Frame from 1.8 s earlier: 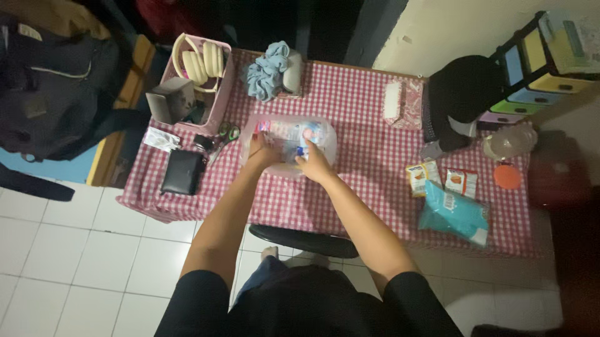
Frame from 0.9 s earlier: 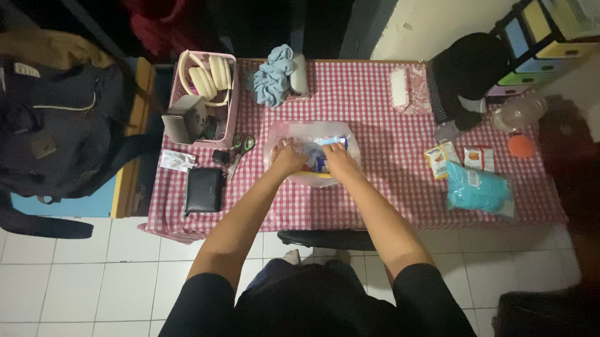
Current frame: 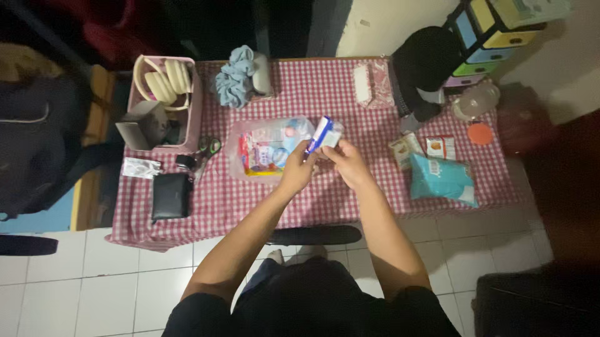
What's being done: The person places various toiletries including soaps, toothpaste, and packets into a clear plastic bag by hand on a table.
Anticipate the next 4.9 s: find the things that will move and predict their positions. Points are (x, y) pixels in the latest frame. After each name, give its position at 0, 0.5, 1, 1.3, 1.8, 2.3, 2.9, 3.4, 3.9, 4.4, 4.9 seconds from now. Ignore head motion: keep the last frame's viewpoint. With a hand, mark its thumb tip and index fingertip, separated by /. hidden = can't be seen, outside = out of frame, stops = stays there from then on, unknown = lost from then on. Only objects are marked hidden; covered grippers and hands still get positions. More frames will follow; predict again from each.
blue and white soap box: (324, 136) (383, 150) (384, 130) (379, 124) stops
blue and white soap box: hidden hidden hidden hidden hidden (286, 140) (310, 171) (363, 157) (364, 129) stops
long yellow Durian packet: (262, 173) (262, 173) (262, 173) (262, 173) (262, 173) (262, 173) (262, 173) (262, 173) (262, 173) (262, 173) (281, 170)
left hand: (316, 151)/(316, 144) (304, 160)/(297, 155) (296, 158)/(286, 152) (296, 156)/(286, 146) (301, 156)/(299, 153) (286, 145)/(280, 144) (299, 155)/(299, 158) (283, 171)/(283, 154) (284, 173)/(285, 158) (289, 178)/(282, 155) (267, 154)/(243, 143)
right hand: (327, 147)/(322, 143) (382, 152)/(381, 152) (383, 131)/(384, 131) (380, 125)/(377, 127) (341, 170)/(334, 167) (319, 166)/(314, 162) (317, 178)/(315, 169) (365, 160)/(364, 161) (365, 130)/(366, 130) (323, 152)/(316, 149) (290, 182)/(291, 168)

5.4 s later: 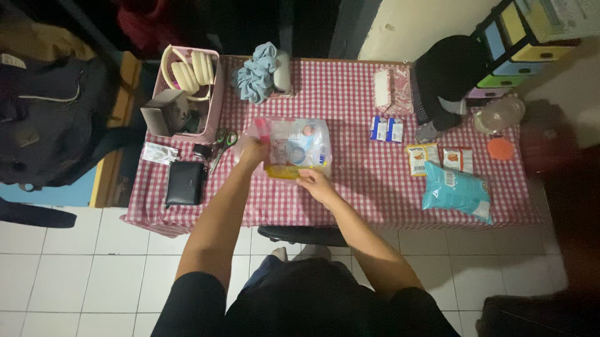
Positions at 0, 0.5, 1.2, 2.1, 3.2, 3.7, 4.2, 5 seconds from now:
blue and red Klin detergent pouch: (292, 143) (306, 161) (326, 170) (387, 186) (387, 177) stops
long yellow Durian packet: (294, 171) (291, 188) (291, 188) (291, 188) (297, 168) (298, 159) (356, 166) (486, 171)
left hand: (269, 140)/(262, 145) (310, 170)/(317, 169) (313, 153)/(318, 153) (373, 189)/(370, 173) (283, 190)/(280, 174) (281, 192)/(282, 184) (340, 179)/(324, 168) (344, 169)/(345, 163)
right hand: (298, 180)/(299, 171) (322, 153)/(309, 156) (357, 162)/(351, 153) (399, 192)/(408, 179) (303, 191)/(303, 185) (306, 179)/(301, 182) (339, 174)/(334, 166) (468, 188)/(470, 178)

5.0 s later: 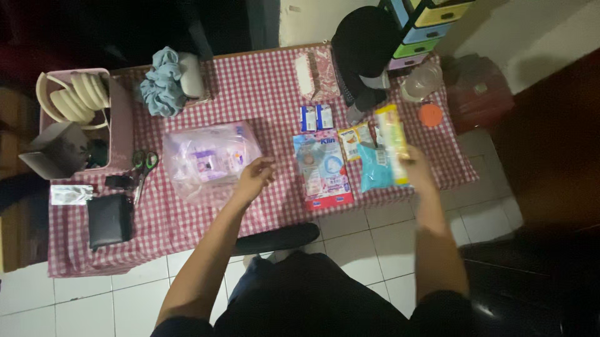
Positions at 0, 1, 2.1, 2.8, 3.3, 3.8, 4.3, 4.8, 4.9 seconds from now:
clear plastic bag: (211, 162) (218, 163) (220, 153) (210, 157) (211, 154) (179, 167) (179, 167) (215, 163) (214, 162)
long yellow Durian packet: (395, 145) (417, 138) (422, 145) stops
pink and purple Klin detergent pouch: (214, 157) (214, 157) (226, 148) (220, 149) (219, 143) (212, 162) (277, 160) (297, 166) (289, 164)
left hand: (271, 169)/(272, 162) (223, 183)/(218, 176) (182, 177)/(168, 159) (174, 181)/(169, 164) (199, 191)/(197, 177) (198, 161)/(187, 136) (262, 163)/(259, 146) (216, 170)/(214, 163) (214, 172)/(213, 166)
right hand: (397, 159)/(397, 149) (409, 130)/(424, 118) (233, 156)/(249, 155) (221, 162)/(254, 149) (231, 160)/(239, 150) (232, 168)/(230, 150) (292, 171)/(305, 132) (305, 175)/(308, 148) (298, 176)/(300, 149)

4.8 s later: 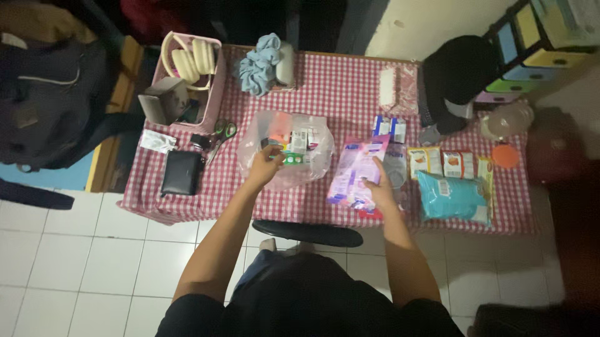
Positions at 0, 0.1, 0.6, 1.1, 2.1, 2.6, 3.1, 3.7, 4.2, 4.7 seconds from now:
clear plastic bag: (286, 149) (285, 148) (283, 146) (283, 145) (279, 142) (278, 147) (281, 146) (281, 143) (278, 151) (270, 148)
pink and purple Klin detergent pouch: (357, 172) (349, 168) (340, 169) stops
salmon pink soap box: (280, 126) (280, 126) (280, 126) (280, 126) (288, 149) (361, 146) (369, 130) (364, 120) (360, 126) (360, 126)
white printed carton: (299, 139) (299, 139) (299, 139) (299, 139) (299, 139) (299, 139) (299, 139) (299, 139) (293, 144) (294, 154)
left hand: (284, 156)/(282, 149) (282, 157)/(280, 151) (280, 160)/(273, 153) (285, 150)/(277, 139) (279, 156)/(275, 154) (314, 188)/(315, 169) (295, 162)/(292, 149) (296, 157)/(290, 145) (299, 147)/(293, 143) (289, 160)/(293, 153)
right hand: (363, 183)/(373, 158) (354, 182)/(364, 157) (342, 176)/(340, 154) (338, 174)/(350, 150) (320, 182)/(313, 180) (360, 155)/(357, 150) (367, 134)/(368, 135) (360, 126)/(363, 129) (316, 169)/(313, 163) (302, 163)/(300, 162)

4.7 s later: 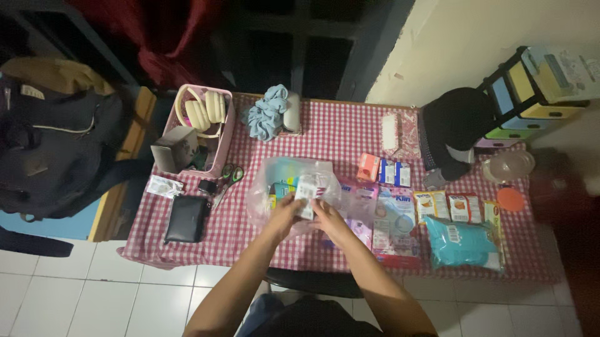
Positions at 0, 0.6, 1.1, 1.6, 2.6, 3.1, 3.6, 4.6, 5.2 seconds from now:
clear plastic bag: (292, 190) (292, 190) (292, 190) (292, 190) (293, 194) (290, 189) (281, 189) (264, 193) (261, 188)
white printed carton: (306, 196) (280, 212) (301, 196) (342, 180) (345, 164) stops
bunch of white and magenta sachets: (322, 187) (322, 187) (322, 187) (322, 187) (322, 187) (322, 187) (313, 187) (295, 186) (338, 170)
left hand: (302, 202)/(304, 194) (278, 197)/(291, 194) (292, 161)/(293, 152) (310, 174)/(311, 159) (295, 207)/(294, 198) (258, 200)/(255, 177) (242, 188)/(232, 160) (253, 181)/(251, 168) (344, 178)/(342, 163)
right hand: (314, 205)/(311, 202) (281, 216)/(279, 204) (306, 202)/(302, 187) (347, 198)/(352, 180) (342, 171)/(345, 163) (293, 200)/(293, 190) (297, 179)/(303, 169) (294, 198)/(295, 180) (332, 200)/(360, 164)

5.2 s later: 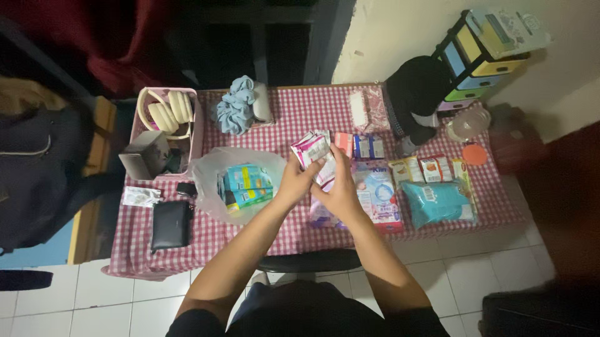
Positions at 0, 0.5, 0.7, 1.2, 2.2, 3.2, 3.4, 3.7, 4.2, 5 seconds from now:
bunch of white and magenta sachets: (315, 155) (329, 180) (331, 189) (331, 193) (311, 176) (297, 140) stops
teal and yellow sachets: (245, 180) (245, 180) (245, 180) (245, 180) (245, 180) (245, 180) (232, 165) (232, 168) (238, 172) (217, 163)
left hand: (322, 162)/(318, 148) (319, 187)/(314, 173) (291, 187)/(284, 177) (264, 203)/(260, 190) (266, 211)/(259, 202) (257, 198)/(255, 194) (247, 190)/(232, 165) (247, 204)/(248, 168) (246, 189)/(243, 166) (241, 190)/(232, 183)
right hand: (313, 185)/(335, 146) (332, 194)/(340, 172) (326, 201)/(339, 179) (328, 206)/(342, 183) (310, 189)/(320, 176) (252, 171)/(254, 163) (243, 226)/(239, 212) (249, 227)/(251, 213) (252, 221)/(249, 208) (246, 180)/(242, 184)

